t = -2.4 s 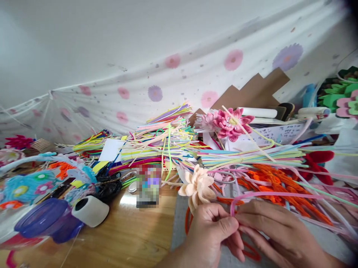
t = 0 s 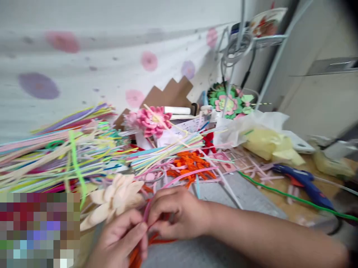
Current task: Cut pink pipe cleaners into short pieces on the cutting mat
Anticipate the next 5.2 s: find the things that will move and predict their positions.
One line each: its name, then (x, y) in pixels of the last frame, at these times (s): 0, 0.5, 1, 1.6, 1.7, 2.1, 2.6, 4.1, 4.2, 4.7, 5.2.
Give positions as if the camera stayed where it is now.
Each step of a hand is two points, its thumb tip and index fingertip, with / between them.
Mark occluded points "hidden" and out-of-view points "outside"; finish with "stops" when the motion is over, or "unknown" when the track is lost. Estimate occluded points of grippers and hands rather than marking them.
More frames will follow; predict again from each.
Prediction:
bunch of long pink pipe cleaners: (175, 181) (177, 181) (170, 181) (166, 170) (166, 171) (178, 143) (179, 191) (181, 213) stops
right hand: (150, 231)/(154, 235) (153, 258)/(156, 251) (150, 247)/(155, 238) (145, 237)/(149, 219) (144, 236)/(149, 220) (153, 223)/(144, 211) (159, 216)/(149, 217) (154, 231)/(147, 249) (152, 242)/(154, 257) (159, 218)/(152, 236) (153, 231)/(134, 239)

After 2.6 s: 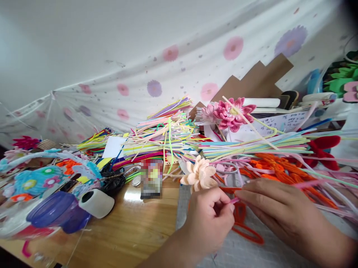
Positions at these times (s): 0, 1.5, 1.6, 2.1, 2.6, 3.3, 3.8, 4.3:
bunch of long pink pipe cleaners: (280, 190) (290, 213) (291, 217) (292, 215) (291, 216) (292, 216) (290, 214) (285, 209)
left hand: (230, 205)/(230, 214) (246, 210)/(237, 219) (252, 225)/(241, 228) (242, 208)/(236, 216) (230, 198)/(228, 210) (256, 235)/(243, 228) (247, 217)/(235, 219) (239, 204)/(235, 214)
right hand: (251, 202)/(237, 198) (249, 213)/(244, 223) (250, 220)/(251, 234) (252, 204)/(246, 215) (245, 212)/(231, 207) (250, 222)/(260, 237) (252, 212)/(241, 218) (248, 210)/(234, 206)

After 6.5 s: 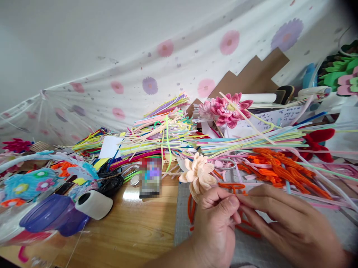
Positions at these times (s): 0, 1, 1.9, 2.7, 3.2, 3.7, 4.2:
bunch of long pink pipe cleaners: (285, 201) (284, 200) (285, 199) (286, 201) (282, 201) (279, 201) (276, 202)
left hand: (239, 199)/(236, 214) (236, 198)/(232, 205) (235, 199)/(232, 207) (243, 208)/(237, 212) (232, 196)/(230, 202) (240, 207)/(235, 213) (244, 213)/(237, 215)
right hand: (246, 207)/(238, 206) (245, 203)/(236, 201) (243, 205)/(232, 202) (246, 202)/(242, 214) (243, 203)/(231, 195) (248, 201)/(238, 207) (246, 202)/(245, 212)

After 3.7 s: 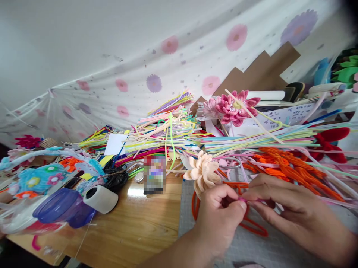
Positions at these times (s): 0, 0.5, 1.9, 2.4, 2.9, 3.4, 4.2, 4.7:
left hand: (246, 205)/(241, 212) (251, 211)/(243, 213) (243, 198)/(236, 203) (248, 200)/(240, 206) (245, 197)/(239, 203) stops
right hand: (255, 200)/(245, 205) (253, 201)/(252, 211) (251, 201)/(241, 201) (252, 202)/(244, 203) (250, 199)/(241, 198) stops

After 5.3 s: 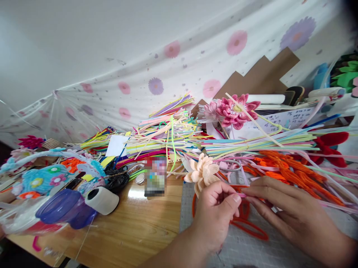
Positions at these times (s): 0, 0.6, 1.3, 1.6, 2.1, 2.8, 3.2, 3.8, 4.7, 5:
bunch of long pink pipe cleaners: (288, 199) (290, 196) (287, 177) (290, 173) (273, 195) (283, 182) (286, 176) (291, 169) stops
left hand: (240, 196)/(239, 202) (241, 191)/(239, 196) (240, 210)/(237, 209) (246, 205)/(236, 203) (213, 181)/(214, 185) (239, 195)/(238, 194) (250, 205)/(244, 210) (237, 191)/(235, 191) (258, 222)/(242, 215) (239, 203)/(229, 208)
right hand: (254, 197)/(243, 197) (259, 194)/(248, 191) (267, 187)/(255, 187) (274, 182)/(261, 182) (256, 189)/(251, 195) (260, 184)/(255, 187) (265, 177)/(260, 181) (273, 171)/(269, 175) (270, 179)/(263, 182) (273, 176)/(268, 180)

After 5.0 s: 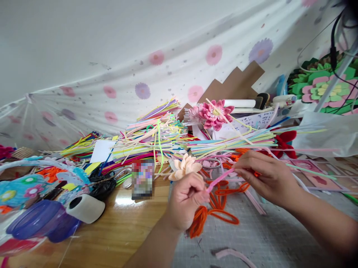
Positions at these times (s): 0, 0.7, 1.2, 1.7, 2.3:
bunch of long pink pipe cleaners: (249, 162) (249, 197) (255, 210) (251, 209) (252, 210)
left hand: (210, 194)/(203, 200) (167, 196)/(167, 203) (139, 199)/(132, 191) (150, 180)/(140, 171) (149, 186)/(136, 168)
right hand: (237, 170)/(233, 173) (260, 192)/(259, 204) (264, 209)/(260, 215) (261, 210)/(256, 214) (261, 212)/(256, 216)

